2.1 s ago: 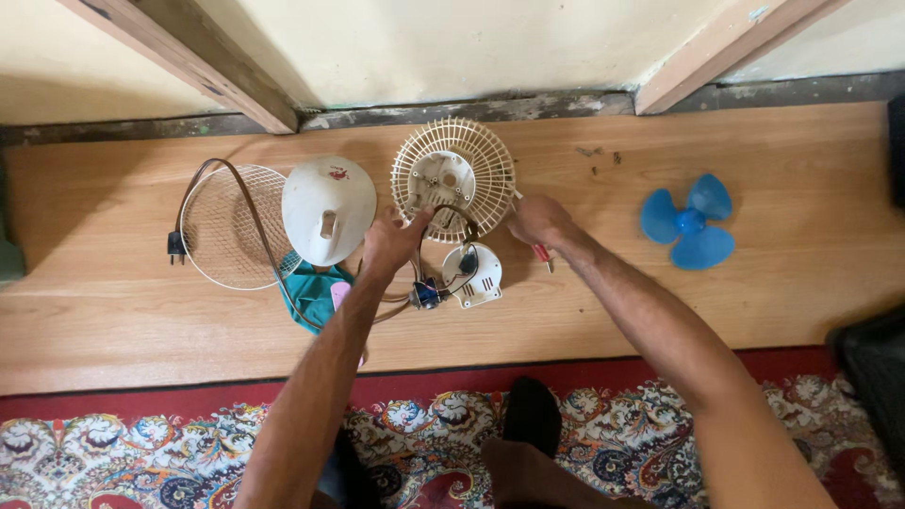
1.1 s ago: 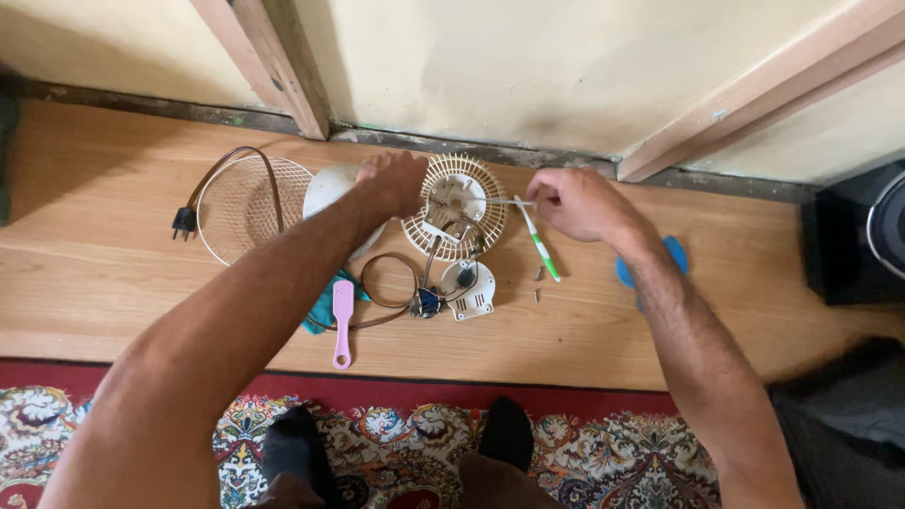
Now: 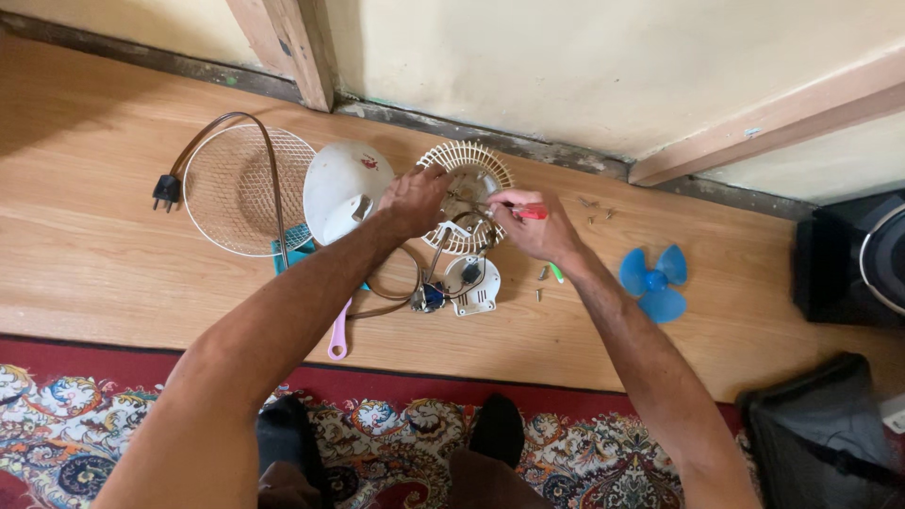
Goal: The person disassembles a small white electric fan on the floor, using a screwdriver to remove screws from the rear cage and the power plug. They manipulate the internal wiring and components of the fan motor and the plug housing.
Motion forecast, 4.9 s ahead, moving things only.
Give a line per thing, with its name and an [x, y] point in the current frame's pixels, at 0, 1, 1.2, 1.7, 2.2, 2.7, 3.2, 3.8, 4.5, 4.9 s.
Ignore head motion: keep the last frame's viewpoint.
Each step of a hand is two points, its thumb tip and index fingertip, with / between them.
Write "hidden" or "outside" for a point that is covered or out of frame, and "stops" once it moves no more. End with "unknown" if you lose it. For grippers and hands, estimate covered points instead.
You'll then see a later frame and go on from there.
red-handled screwdriver: [512, 209] [500, 224] [497, 227] [500, 227] [489, 225] [484, 226] [501, 216] [499, 220] [512, 217] [578, 205]
right hand: [495, 210]/[488, 205] [493, 224]/[485, 221] [485, 228]/[481, 224] [493, 229]/[484, 224] [477, 225]/[473, 220] [477, 227]/[474, 221] [491, 218]/[484, 216] [487, 218]/[480, 215] [502, 220]/[493, 221] [555, 193]/[543, 193]

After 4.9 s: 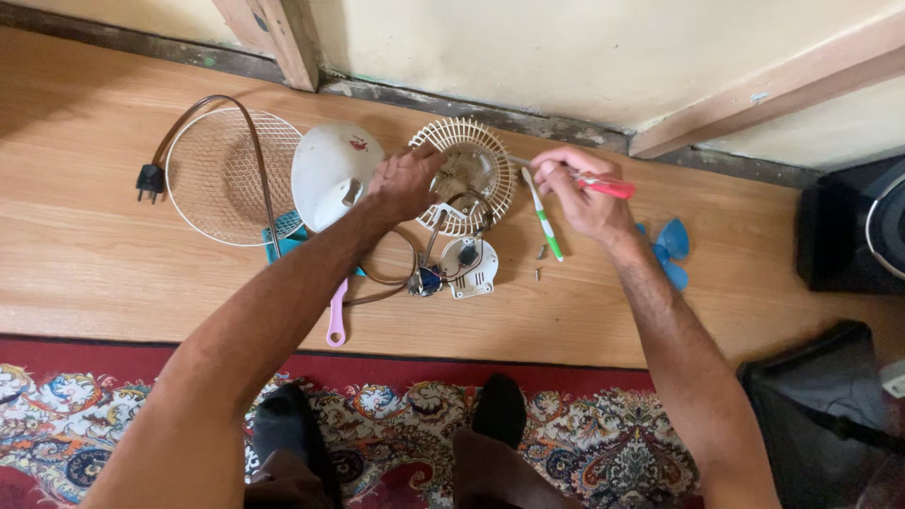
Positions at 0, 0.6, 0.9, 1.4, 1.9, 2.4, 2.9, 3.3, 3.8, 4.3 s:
red-handled screwdriver: [573, 177] [551, 216] [529, 220] [523, 223] [529, 252] stops
fan wiring with switch and white cover: [461, 267] [461, 267] [466, 268] [466, 268] [466, 263] [466, 248] stops
left hand: [441, 204]/[447, 161] [467, 233]/[456, 223] [478, 246]/[462, 237] [473, 243]/[469, 238] [471, 233]/[470, 239] [464, 223]/[470, 225] [464, 219]/[470, 229] [463, 219]/[467, 234] [459, 206]/[470, 225] [464, 206]/[463, 233]
right hand: [549, 165]/[537, 165] [526, 226]/[528, 210] [517, 250]/[516, 231] [513, 251]/[507, 238] [485, 219]/[483, 227] [488, 203]/[489, 220] [489, 201]/[492, 217] [491, 195]/[496, 213] [484, 202]/[500, 221] [484, 205]/[487, 221]

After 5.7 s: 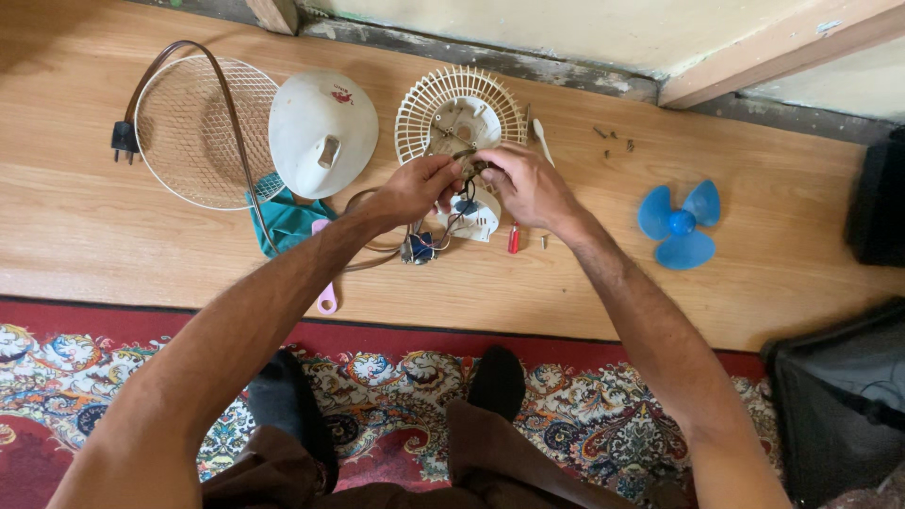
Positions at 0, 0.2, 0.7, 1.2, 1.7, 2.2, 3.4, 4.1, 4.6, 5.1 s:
fan wiring with switch and white cover: [465, 212] [465, 213] [466, 211] [473, 216] [477, 228] [473, 233] [451, 231] stops
left hand: [458, 167]/[457, 191] [458, 166]/[455, 188] [463, 163]/[470, 175] [474, 189]/[476, 178] [475, 196]/[478, 193] [475, 209]/[475, 200] [417, 218]/[416, 207] [419, 202]/[415, 207] [416, 208]/[412, 208] [426, 209]/[412, 202]
right hand: [482, 175]/[475, 159] [485, 176]/[476, 161] [491, 172]/[482, 155] [489, 170]/[478, 157] [494, 174]/[486, 163] [481, 172]/[477, 178] [468, 169]/[488, 169] [450, 166]/[444, 162] [442, 157]/[443, 150] [518, 151]/[522, 147]

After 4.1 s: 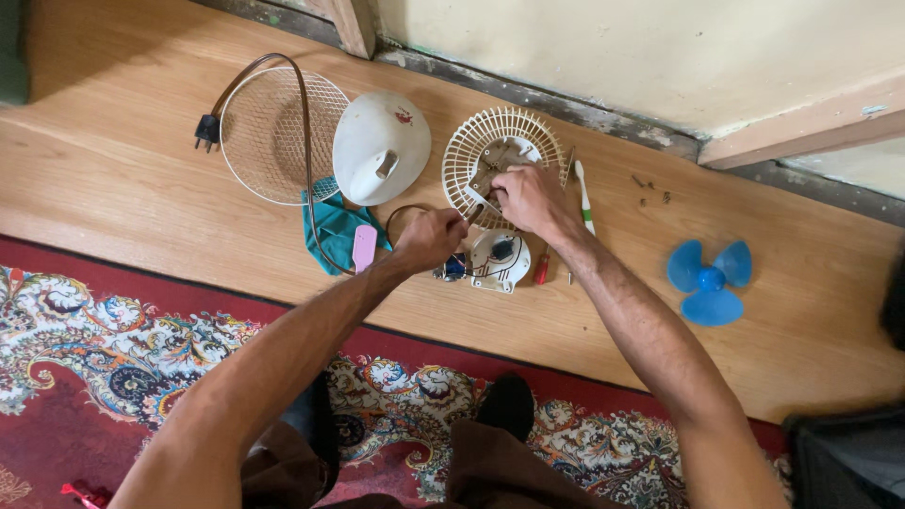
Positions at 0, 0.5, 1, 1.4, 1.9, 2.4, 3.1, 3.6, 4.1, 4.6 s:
red-handled screwdriver: [544, 260] [544, 260] [544, 260] [579, 237] [599, 217] [598, 214] [550, 239] [473, 295] hidden hidden
black plug with brown cord: [208, 130] [208, 130] [208, 130] [208, 130] [208, 130] [208, 130] [208, 130] [208, 130] [208, 130] [201, 111]
fan wiring with switch and white cover: [493, 256] [492, 257] [496, 260] [496, 260] [496, 260] [495, 260] [501, 261] [527, 260] stops
left hand: [467, 223]/[461, 228] [462, 229]/[458, 229] [474, 230]/[461, 222] [477, 235]/[470, 220] [447, 296]/[458, 240] [463, 293]/[462, 266] [471, 305]/[469, 266] [433, 272]/[442, 241] [314, 189]/[304, 173] [233, 121]/[225, 108]
right hand: [500, 194]/[495, 190] [494, 185]/[496, 179] [566, 188]/[570, 185] [554, 224]/[565, 222] [565, 192]/[571, 197] [555, 179]/[559, 182] [522, 187]/[520, 185] [508, 185]/[506, 180] [491, 193]/[481, 174] [392, 146]/[392, 131]

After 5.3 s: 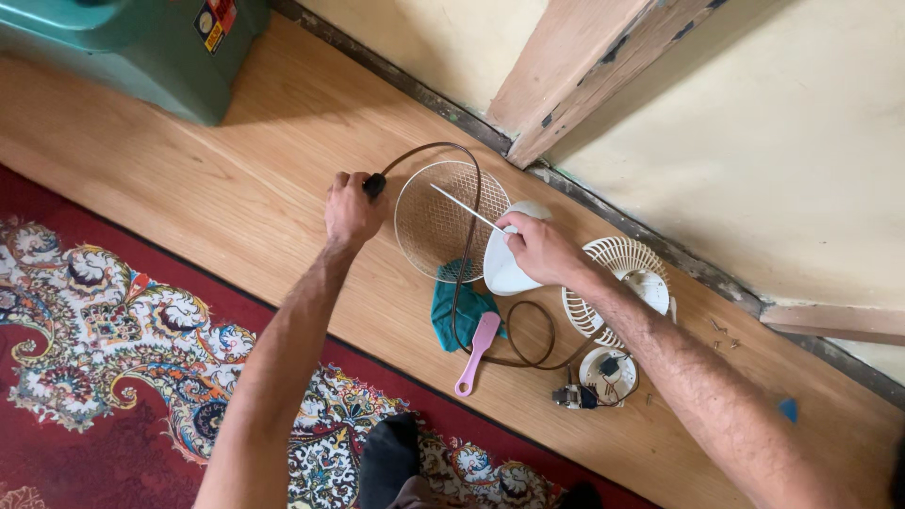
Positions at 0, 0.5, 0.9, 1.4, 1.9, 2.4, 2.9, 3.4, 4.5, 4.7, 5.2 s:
red-handled screwdriver: [509, 235] [565, 210] [672, 194] [877, 199] outside outside outside outside [798, 296] [809, 288] [825, 294]
black plug with brown cord: [372, 185] [448, 171] [630, 201] [891, 236] outside [825, 167] [856, 182] [866, 189] [799, 221] [843, 237] [852, 244]
left hand: [384, 196]/[367, 176] [447, 162]/[441, 148] [608, 172]/[613, 159] [830, 184]/[811, 172] [903, 155]/[894, 162] [766, 163]/[781, 151] [797, 181]/[808, 161] [806, 192]/[801, 167] [759, 215]/[755, 187] [785, 228]/[783, 211] [790, 237]/[774, 225]
right hand: [506, 236]/[499, 226] [568, 218]/[560, 208] [662, 222]/[651, 210] [839, 234]/[823, 246] outside outside outside outside [802, 301]/[788, 264] [812, 293]/[786, 254] [824, 289]/[824, 248]

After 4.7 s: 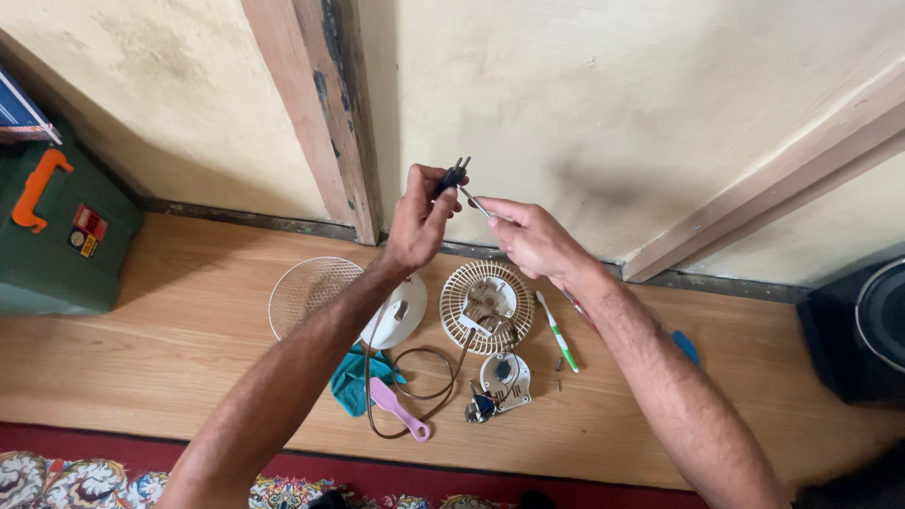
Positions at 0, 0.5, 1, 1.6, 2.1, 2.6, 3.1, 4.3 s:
red-handled screwdriver: [498, 222] [499, 220] [564, 272] [484, 257] [485, 251] [470, 247] [467, 259] [468, 248]
black plug with brown cord: [451, 178] [454, 180] [441, 186] [394, 220] [400, 243] [407, 239] [400, 243] [395, 231]
left hand: [449, 189]/[443, 179] [450, 192]/[444, 190] [452, 193]/[434, 193] [398, 219]/[386, 221] [406, 242]/[397, 246] [405, 240]/[405, 245] [398, 241]/[397, 246] [392, 226]/[389, 233]
right hand: [493, 223]/[478, 206] [494, 217]/[479, 192] [497, 230]/[475, 191] [485, 268]/[466, 244] [486, 252]/[476, 246] [480, 252]/[468, 246] [485, 268]/[464, 261] [492, 255]/[484, 253]

